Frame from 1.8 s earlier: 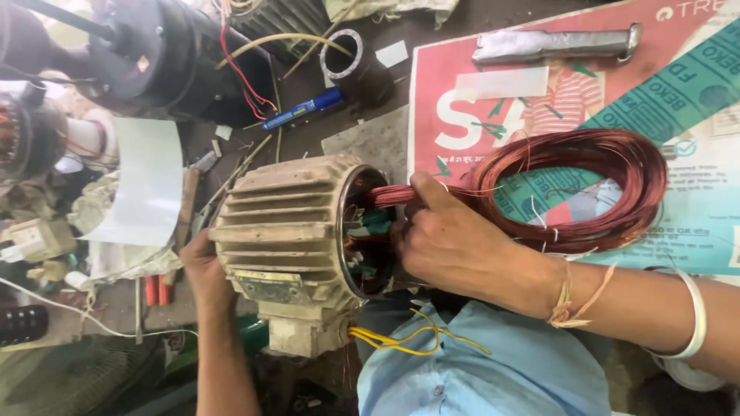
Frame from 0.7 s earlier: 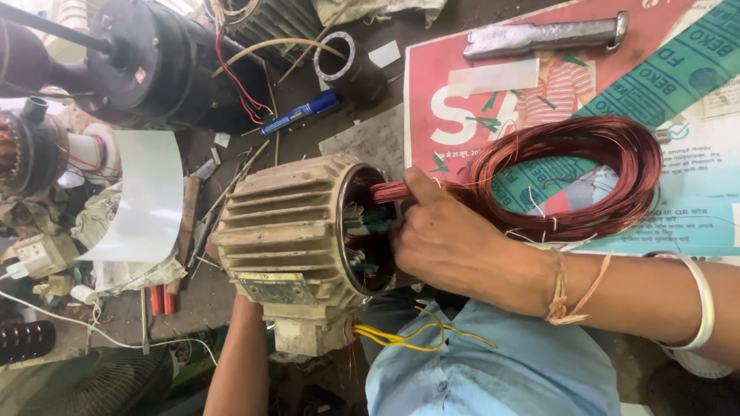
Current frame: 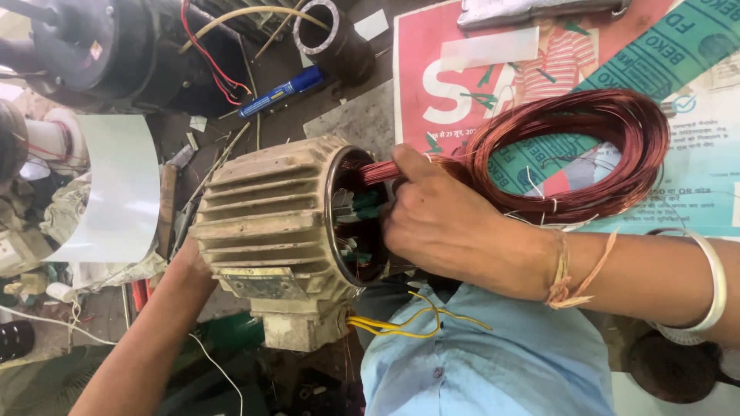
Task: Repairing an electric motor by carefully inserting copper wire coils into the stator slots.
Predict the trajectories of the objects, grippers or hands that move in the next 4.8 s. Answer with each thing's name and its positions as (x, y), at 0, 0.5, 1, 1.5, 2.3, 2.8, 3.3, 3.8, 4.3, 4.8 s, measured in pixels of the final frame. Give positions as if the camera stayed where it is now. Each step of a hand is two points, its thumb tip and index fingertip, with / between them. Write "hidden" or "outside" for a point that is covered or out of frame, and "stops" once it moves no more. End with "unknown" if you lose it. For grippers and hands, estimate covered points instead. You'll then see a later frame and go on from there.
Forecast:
small copper wire coil: (384, 172) (382, 171) (377, 173) (381, 181) (365, 181) (358, 167) (360, 175) (383, 176) (382, 179) (396, 187)
right hand: (409, 233)/(425, 231) (408, 236)/(431, 239) (387, 220)/(393, 215) (387, 237)/(390, 235) (396, 201)/(380, 170) (386, 198)/(370, 163) (397, 212)/(400, 183) (429, 202)/(433, 171) (429, 203)/(435, 192) (409, 246)/(382, 212)

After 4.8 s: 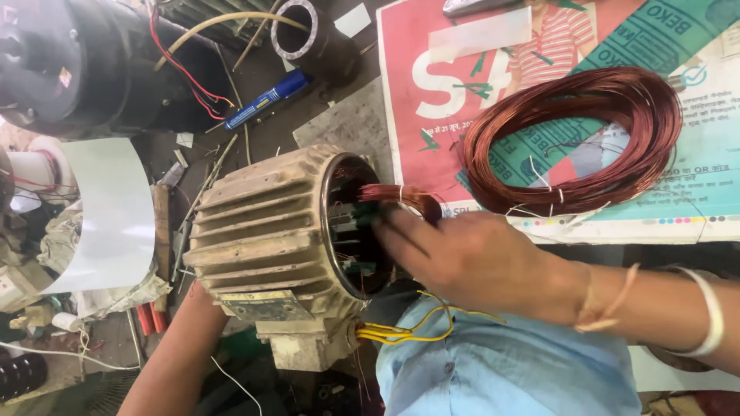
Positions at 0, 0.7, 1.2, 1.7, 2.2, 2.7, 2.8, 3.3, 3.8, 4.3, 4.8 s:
small copper wire coil: (399, 196) (403, 184) (403, 179) (401, 182) (402, 178) (400, 179) (400, 181) (403, 182) (392, 193) (387, 194) (378, 197)
left hand: (257, 272)/(279, 262) (268, 276)/(290, 267) (267, 272)/(288, 264) (265, 269)/(286, 261) (240, 200)/(268, 193) (244, 198)/(272, 188) (248, 198)/(274, 186) (229, 204)/(251, 195) (251, 221)/(269, 202) (240, 237)/(245, 208) (280, 249)/(272, 215)
right hand: (419, 256)/(387, 224) (404, 237)/(399, 225) (393, 233)/(406, 229) (405, 234)/(406, 230) (395, 234)/(413, 230) (395, 236)/(408, 230) (398, 235)/(407, 228) (399, 236)/(400, 229) (400, 245)/(394, 236) (394, 251)/(385, 241) (397, 253)/(380, 240)

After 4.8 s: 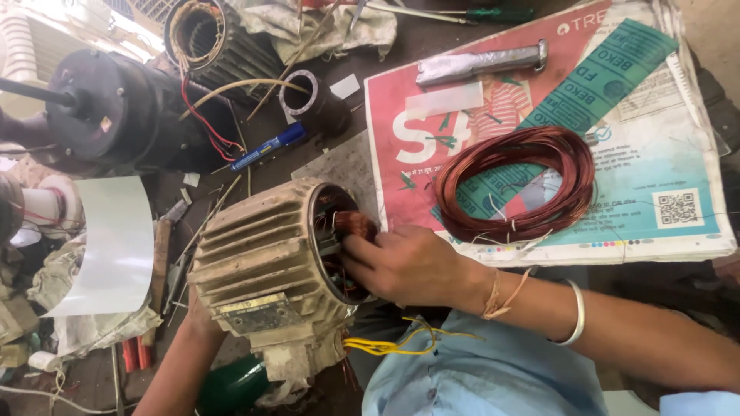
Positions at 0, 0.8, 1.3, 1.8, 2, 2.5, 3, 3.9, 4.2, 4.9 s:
beige finned motor stator housing: (281, 266) (279, 265) (279, 267) (274, 277) (274, 279) (275, 291) (279, 288) (279, 288) (280, 284) (277, 300)
left hand: (266, 272)/(260, 240) (256, 275)/(251, 248) (264, 293)/(257, 271) (253, 299)/(254, 275) (248, 304)/(246, 278) (261, 307)/(258, 280) (257, 311)/(257, 284) (257, 314)/(255, 284) (260, 305)/(259, 276) (245, 313)/(244, 284)
right hand: (368, 273)/(353, 261) (356, 265)/(360, 249) (358, 267)/(356, 249) (364, 262)/(362, 247) (368, 259)/(361, 239) (377, 253)/(359, 229) (386, 283)/(357, 247) (376, 270)/(357, 252) (375, 272)/(342, 254) (379, 260)/(376, 255)

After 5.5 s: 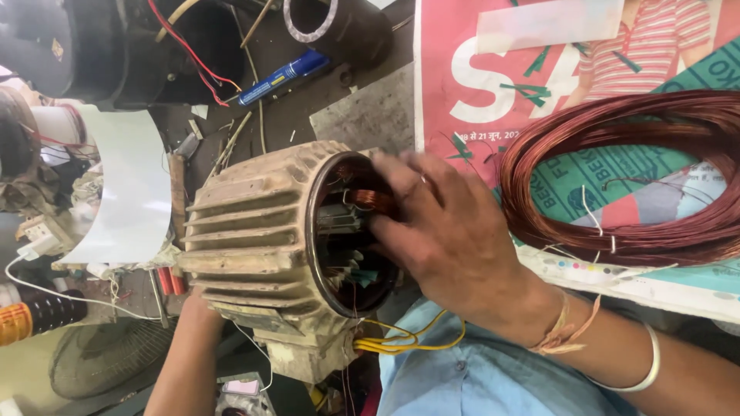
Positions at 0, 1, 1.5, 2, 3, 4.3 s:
beige finned motor stator housing: (289, 245) (286, 244) (297, 248) (299, 249) (298, 251) (289, 260)
small copper wire coil: (372, 201) (379, 192) (386, 191) (382, 207) (371, 205) (357, 207)
left hand: (250, 250)/(257, 226) (257, 246)/(264, 226) (263, 246)/(266, 220) (266, 251)/(268, 224) (273, 267)/(280, 239) (267, 267)/(265, 238)
right hand: (383, 242)/(383, 219) (385, 236)/(395, 219) (389, 235)/(394, 217) (392, 251)/(384, 232) (381, 251)/(369, 233) (371, 249)/(361, 229)

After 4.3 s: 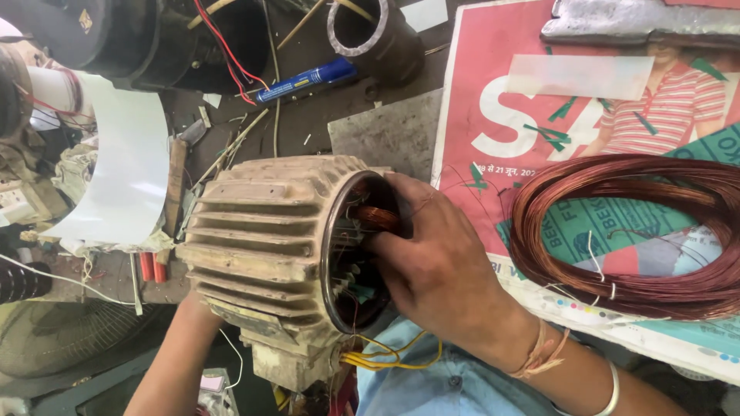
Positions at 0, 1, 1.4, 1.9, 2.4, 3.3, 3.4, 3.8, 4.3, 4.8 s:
beige finned motor stator housing: (289, 257) (288, 262) (288, 263) (290, 257) (295, 264) (298, 267) (296, 263) (292, 272) (308, 277) (306, 287)
small copper wire coil: (376, 218) (378, 217) (378, 216) (380, 218) (378, 226) (386, 227) (386, 222) (383, 227) (393, 237) (393, 241)
left hand: (266, 261)/(268, 232) (240, 242)/(262, 221) (244, 249)/(264, 225) (239, 246)/(262, 228) (262, 265)/(263, 235) (259, 251)/(261, 213) (253, 245)/(262, 214) (237, 248)/(260, 232) (265, 267)/(279, 232) (263, 269)/(279, 248)
right hand: (384, 262)/(377, 241) (381, 263)/(375, 239) (385, 262)/(386, 248) (382, 267)/(375, 240) (392, 285)/(380, 259) (388, 281)/(398, 259) (392, 277)/(398, 259) (409, 279)/(385, 256) (420, 290)/(387, 262) (411, 293)/(388, 266)

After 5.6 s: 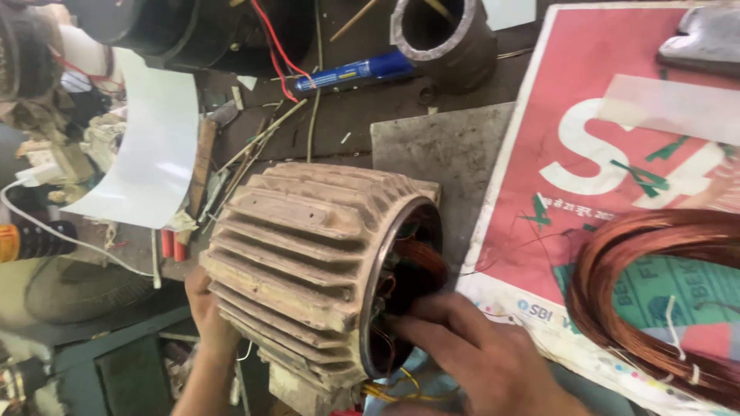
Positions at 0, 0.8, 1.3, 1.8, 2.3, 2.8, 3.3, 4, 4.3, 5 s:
beige finned motor stator housing: (321, 281) (309, 251) (326, 267) (321, 260) (318, 265) (318, 269) (316, 271) (314, 271) (316, 269) (301, 266)
small copper wire coil: (421, 257) (406, 243) (402, 291) (413, 276) (415, 276) (418, 274) (417, 277) (424, 280) (426, 277) (416, 272)
left hand: (234, 283)/(240, 256) (240, 319)/(257, 277) (239, 276)/(240, 250) (272, 254)/(269, 221) (283, 263)/(291, 226) (284, 271)/(308, 245) (285, 262)/(309, 238) (288, 207)/(315, 214) (279, 232)/(310, 221) (239, 303)/(254, 286)
right hand: (406, 395)/(403, 321) (343, 345)/(353, 296) (369, 393)/(376, 341) (426, 332)/(403, 299) (429, 329)/(398, 299) (431, 327)/(400, 286) (433, 330)/(412, 304) (428, 330)/(417, 308) (432, 331)/(419, 306) (428, 322)/(409, 285)

